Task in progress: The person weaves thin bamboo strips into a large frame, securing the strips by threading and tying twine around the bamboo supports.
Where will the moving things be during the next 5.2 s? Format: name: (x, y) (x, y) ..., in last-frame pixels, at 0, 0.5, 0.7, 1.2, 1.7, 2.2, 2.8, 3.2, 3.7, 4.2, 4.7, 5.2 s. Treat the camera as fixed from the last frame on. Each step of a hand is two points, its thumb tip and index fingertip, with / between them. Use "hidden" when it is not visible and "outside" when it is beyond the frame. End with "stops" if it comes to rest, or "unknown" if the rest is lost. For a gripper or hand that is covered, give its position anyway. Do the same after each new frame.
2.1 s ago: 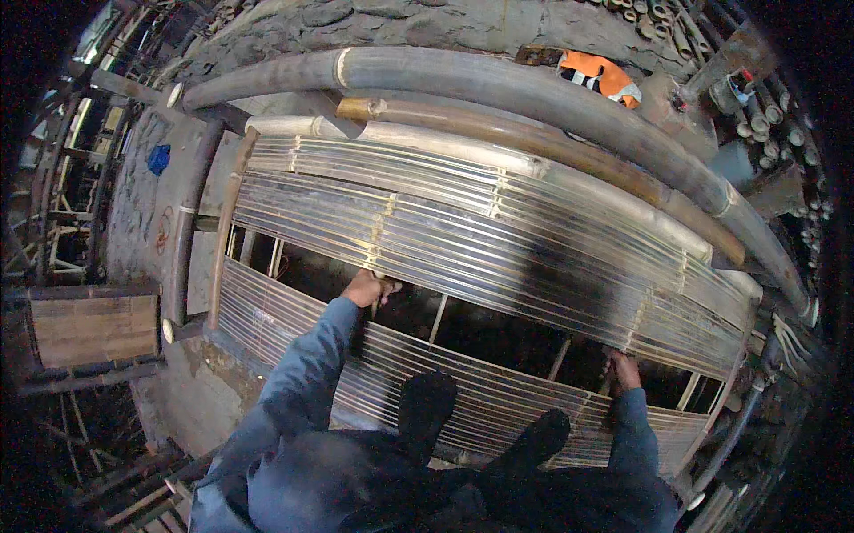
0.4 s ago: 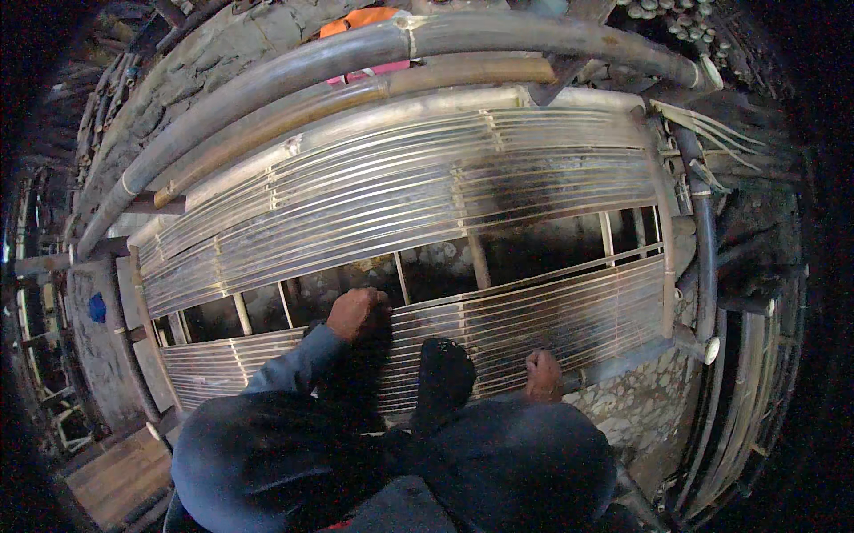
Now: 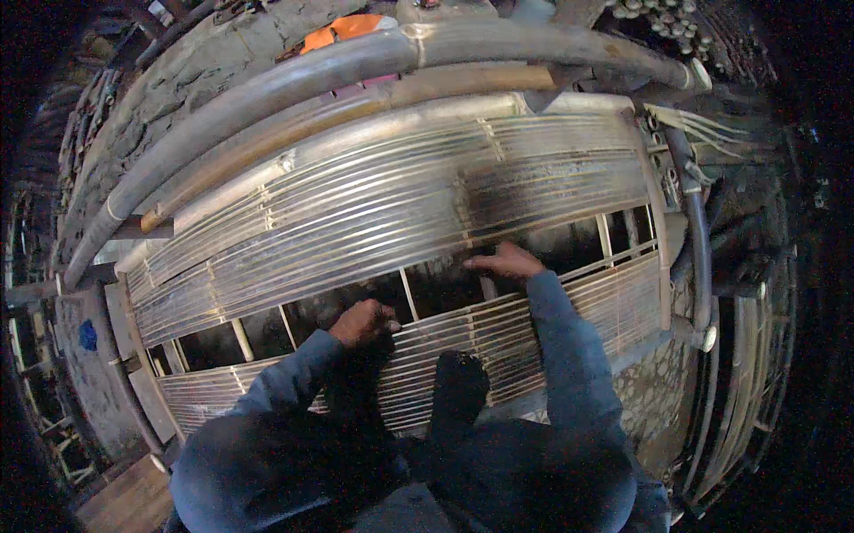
long thin bamboo strip: (398, 326) (399, 327) (402, 329) (396, 326) (398, 327) (376, 336) stops
thin orange twine: hidden hidden hidden hidden hidden (487, 357) (502, 304) (421, 297) (411, 309) (431, 318) (579, 381) hidden
left hand: (394, 328)/(388, 329) (398, 327)/(396, 327) (403, 328)/(399, 327) (394, 329)/(395, 323) (401, 324)/(399, 322) (458, 358)/(450, 353) (390, 305)/(392, 306) (400, 311)/(405, 302) (404, 312)/(408, 307) (401, 313)/(401, 319) (451, 346)/(450, 328) (420, 351)/(437, 325)
right hand: (477, 257)/(478, 254) (475, 251)/(479, 252) (477, 262)/(491, 250) (435, 342)/(442, 338) (441, 325)/(444, 322) (517, 358)/(508, 363) (584, 305)/(577, 300) (432, 301)/(435, 293) (422, 304)/(422, 296) (468, 323)/(470, 317) (736, 398)/(732, 390) (646, 406)/(641, 404)

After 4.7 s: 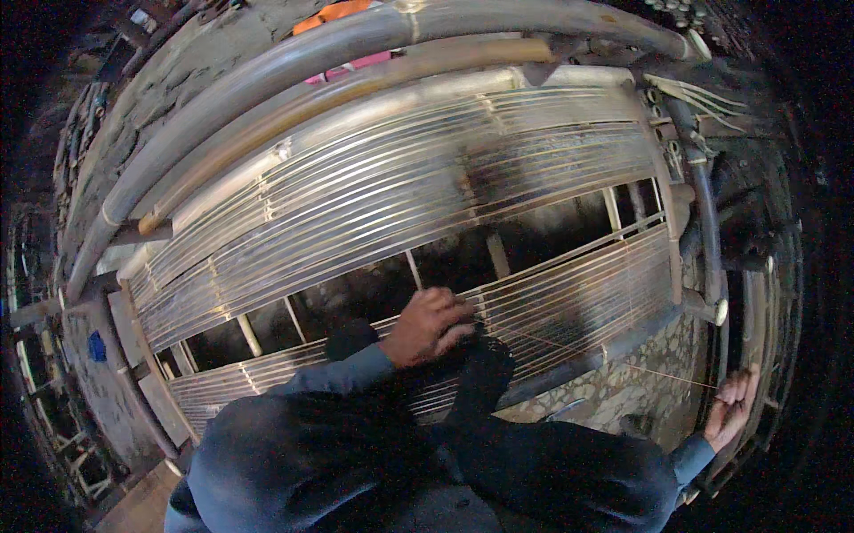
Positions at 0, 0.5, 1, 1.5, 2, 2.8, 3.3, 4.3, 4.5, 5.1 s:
long thin bamboo strip: (387, 322) (387, 322) (461, 305) (411, 313) (399, 316) stops
thin orange twine: hidden hidden (622, 314) (665, 257) (589, 231) (637, 258) (720, 389) (644, 259) (616, 207) (595, 220)
left hand: (468, 327)/(467, 308) (437, 333)/(454, 305) (591, 257)/(599, 224) (604, 239)/(595, 235) (593, 235)/(591, 228) (603, 240)/(607, 236) (597, 239)/(602, 210) (597, 235)/(594, 228) (596, 225)/(591, 220) (588, 215)/(584, 216)
right hand: (755, 378)/(750, 369) (664, 385)/(658, 383) (636, 319)/(640, 316) (694, 268)/(688, 257) (610, 221)/(609, 220) (695, 270)/(692, 272) (759, 420)/(758, 413) (657, 260)/(657, 252) (637, 213)/(637, 206) (622, 215)/(622, 209)

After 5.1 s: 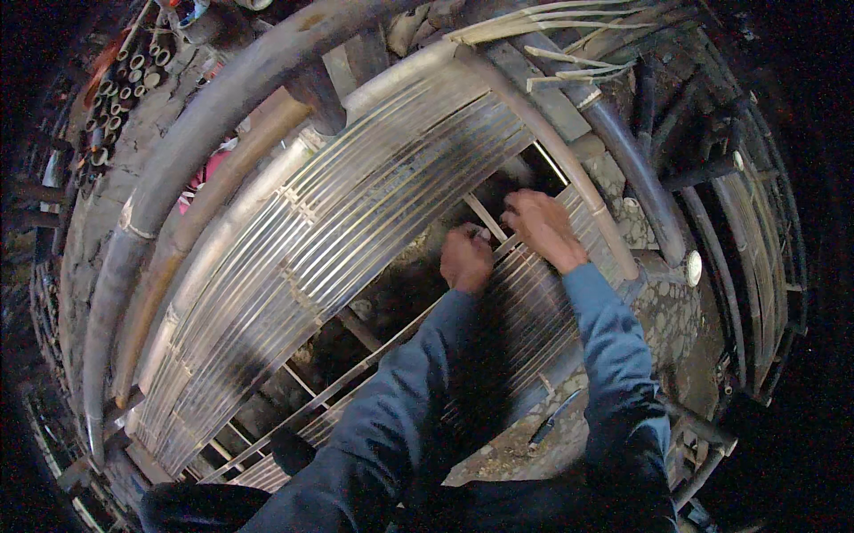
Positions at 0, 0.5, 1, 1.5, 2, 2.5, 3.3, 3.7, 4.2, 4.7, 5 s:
thin orange twine: hidden hidden hidden hidden (532, 417) (328, 358) (327, 396) (461, 375) hidden hidden hidden
thin orange twine: (499, 224) (543, 241) (542, 295) (542, 295) hidden hidden hidden hidden hidden hidden hidden
left hand: (476, 235)/(474, 235) (519, 225)/(522, 217) (210, 404)/(214, 381) (290, 416)/(286, 404) (309, 399)/(311, 390) (326, 368)/(323, 353) (318, 401)/(315, 401) (309, 403)/(305, 393) (289, 451)/(289, 447) (288, 465)/(292, 460) (303, 464)/(303, 460)
right hand: (518, 215)/(517, 206) (572, 251)/(567, 245) (635, 385)/(646, 376) (488, 419)/(497, 399) (541, 417)/(546, 407) (345, 362)/(338, 355) (340, 401)/(340, 387) (634, 399)/(642, 388) (363, 306)/(376, 301) (376, 295)/(380, 300) (366, 295)/(373, 301)

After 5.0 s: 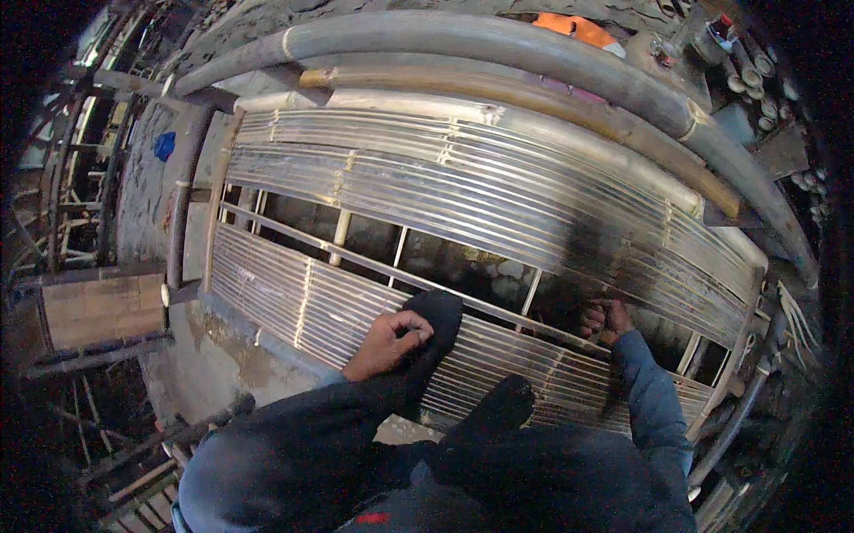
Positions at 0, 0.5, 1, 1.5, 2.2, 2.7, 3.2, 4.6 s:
thin orange twine: hidden hidden (401, 356) (481, 329) (410, 272) (400, 275) (396, 290) (542, 361)
left hand: (417, 335)/(419, 332) (363, 316)/(357, 311) (396, 362)/(394, 366) (359, 289)/(362, 278) (389, 278)/(392, 264) (388, 276)/(392, 275) (389, 284)/(392, 286) (413, 338)/(413, 327)
right hand: (586, 293)/(588, 303) (592, 300)/(592, 301) (415, 329)/(408, 333) (500, 340)/(501, 345) (422, 283)/(428, 283) (411, 286)/(421, 287) (404, 299)/(396, 282) (696, 365)/(689, 367)

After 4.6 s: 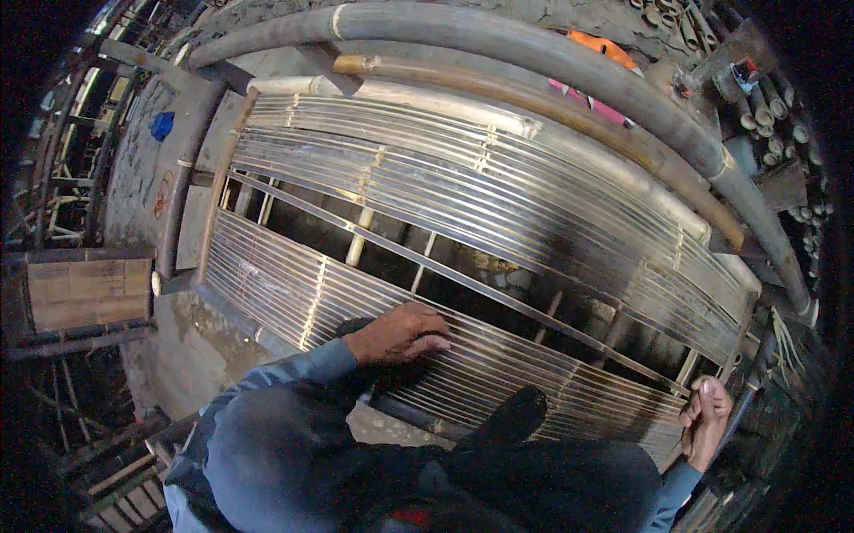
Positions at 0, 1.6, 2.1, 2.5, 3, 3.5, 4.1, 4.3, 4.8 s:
thin orange twine: (574, 373) (471, 313) hidden hidden hidden hidden hidden hidden hidden
thin orange twine: hidden hidden hidden (247, 297) (289, 339) (293, 266) (191, 189) (213, 221) (292, 219)
left hand: (445, 345)/(443, 333) (439, 288)/(437, 285) (319, 246)/(318, 239) (253, 310)/(240, 304) (291, 359)/(295, 359) (281, 265)/(277, 270) (257, 210)/(259, 198) (269, 205)/(270, 192) (281, 226)/(289, 215)
right hand: (707, 381)/(699, 384) (507, 344)/(512, 349) (587, 480)/(592, 477) (381, 283)/(373, 263) (269, 276)/(272, 285) (299, 266)/(294, 277) (184, 184)/(189, 201) (225, 219)/(223, 217) (296, 220)/(300, 221)

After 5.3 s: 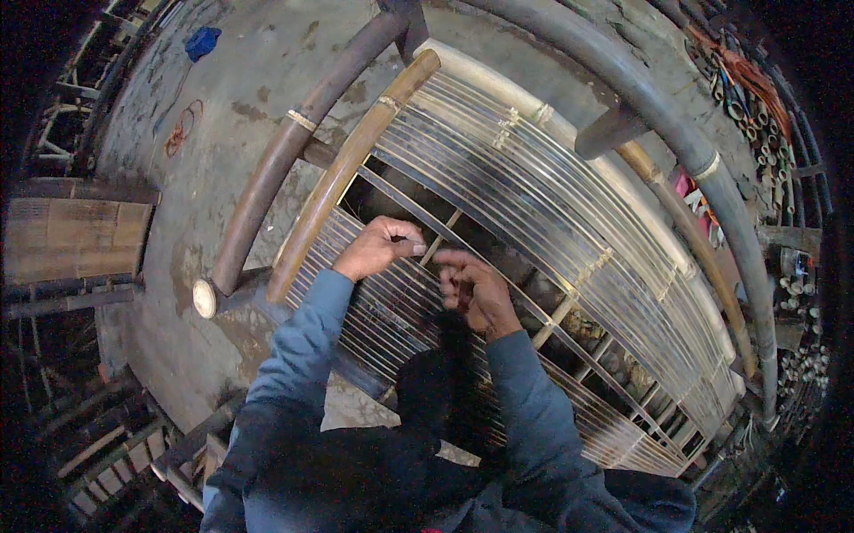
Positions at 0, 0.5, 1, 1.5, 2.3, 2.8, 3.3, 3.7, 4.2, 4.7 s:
long thin bamboo strip: (600, 372) (600, 372) (600, 372) (600, 372) (601, 396) (596, 385) stops
thin orange twine: (432, 259) (504, 304) (601, 394) (636, 404) (513, 270) (450, 243) (419, 248) (430, 356) (591, 397) (454, 368)
left hand: (419, 250)/(416, 251) (423, 250)/(428, 250) (466, 359)/(452, 353) (434, 244)/(430, 210) (403, 234)/(394, 235) (426, 239)/(437, 222) (406, 244)/(407, 242) (472, 317)/(484, 300) (461, 389)/(435, 395) (453, 401)/(436, 424)
right hand: (440, 276)/(431, 262) (584, 385)/(594, 379) (728, 394)/(718, 393) (715, 393)/(704, 391) (544, 289)/(540, 256) (453, 246)/(456, 243) (434, 250)/(423, 237) (464, 435)/(461, 428) (637, 410)/(634, 412) (446, 296)/(448, 302)

